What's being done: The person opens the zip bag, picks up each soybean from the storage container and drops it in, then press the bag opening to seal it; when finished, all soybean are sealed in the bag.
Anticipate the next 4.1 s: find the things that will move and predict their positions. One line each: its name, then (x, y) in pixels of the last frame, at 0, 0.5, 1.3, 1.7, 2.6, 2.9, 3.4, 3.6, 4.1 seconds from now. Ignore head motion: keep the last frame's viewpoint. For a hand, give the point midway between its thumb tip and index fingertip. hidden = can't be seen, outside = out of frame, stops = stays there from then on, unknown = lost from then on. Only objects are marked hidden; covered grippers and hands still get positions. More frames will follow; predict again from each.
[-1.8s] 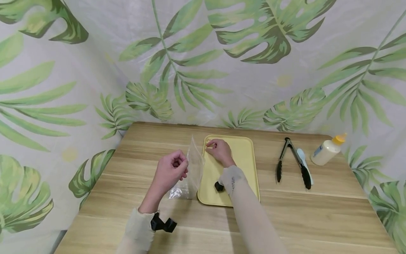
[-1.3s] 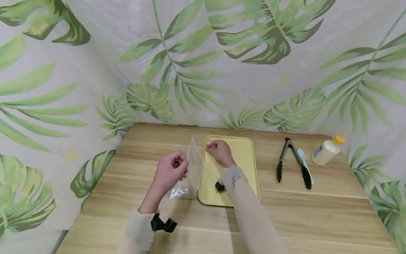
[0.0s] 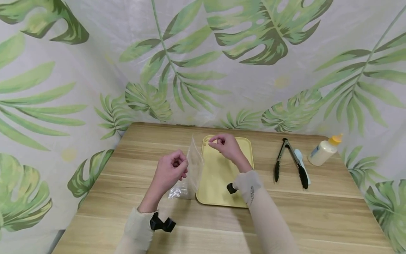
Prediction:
soybean: (209, 143) (204, 150) (201, 149) hidden hidden hidden hidden hidden hidden
right hand: (202, 143) (197, 151) (194, 150) (201, 136) (197, 146) (198, 147) (200, 147) (200, 146) (200, 143)

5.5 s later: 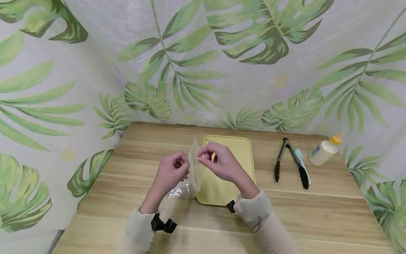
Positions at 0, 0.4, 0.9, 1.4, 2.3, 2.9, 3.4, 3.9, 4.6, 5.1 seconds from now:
soybean: hidden hidden hidden hidden (206, 146) (208, 143) (216, 143) (211, 154) (208, 165) (204, 166)
right hand: (191, 158) (195, 153) (205, 135) (198, 144) (199, 146) (201, 143) (209, 144) (205, 154) (201, 164) (197, 166)

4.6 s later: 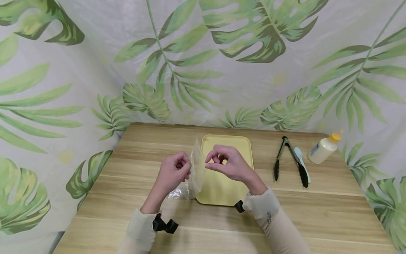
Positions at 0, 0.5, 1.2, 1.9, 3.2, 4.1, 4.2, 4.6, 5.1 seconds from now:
soybean: hidden hidden hidden hidden (205, 141) (209, 139) (209, 140) (212, 145) (209, 157)
right hand: (199, 164) (195, 166) (200, 144) (201, 140) (198, 142) (201, 140) (201, 140) (204, 146) (202, 157)

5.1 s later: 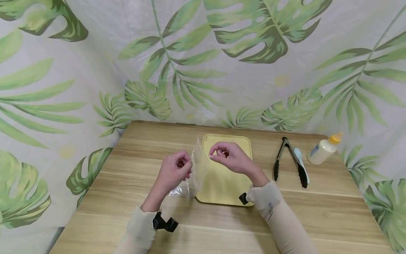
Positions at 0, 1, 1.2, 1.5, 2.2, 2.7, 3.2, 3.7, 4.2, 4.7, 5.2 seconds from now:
soybean: hidden hidden hidden hidden hidden hidden hidden hidden (205, 144) (207, 144) (213, 139)
right hand: (203, 156) (195, 158) (200, 149) (211, 136) (200, 141) (198, 141) (198, 143) (197, 143) (198, 144) (200, 144) (205, 140)

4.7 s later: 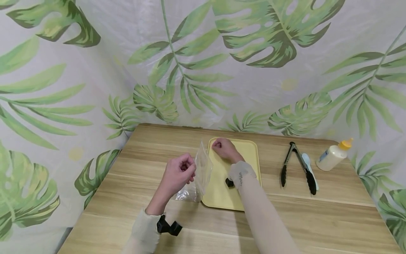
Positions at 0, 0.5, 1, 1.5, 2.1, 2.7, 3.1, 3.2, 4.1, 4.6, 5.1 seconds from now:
soybean: (213, 147) (219, 142) (220, 146) (217, 157) (209, 162) hidden hidden hidden hidden hidden hidden
right hand: (206, 147) (211, 143) (213, 147) (211, 159) (203, 163) (216, 137) (218, 137) (215, 138) (208, 143) (209, 145) (206, 142)

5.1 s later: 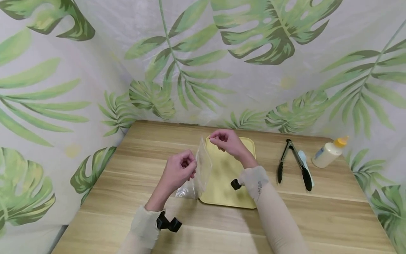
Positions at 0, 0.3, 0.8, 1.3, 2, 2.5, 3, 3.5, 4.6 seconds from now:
clear plastic zip bag: (198, 175) (199, 175) (200, 175) (200, 174) (200, 174) (200, 173) (200, 161) (195, 158) (203, 160)
soybean: (210, 139) (219, 142) (220, 151) (208, 158) hidden hidden hidden hidden hidden
left hand: (188, 164) (188, 164) (189, 164) (190, 164) (189, 164) (190, 163) (187, 155) (184, 152) (170, 139)
right hand: (204, 140) (211, 144) (213, 153) (202, 159) (203, 153) (210, 155) (205, 171) (204, 167) (223, 148)

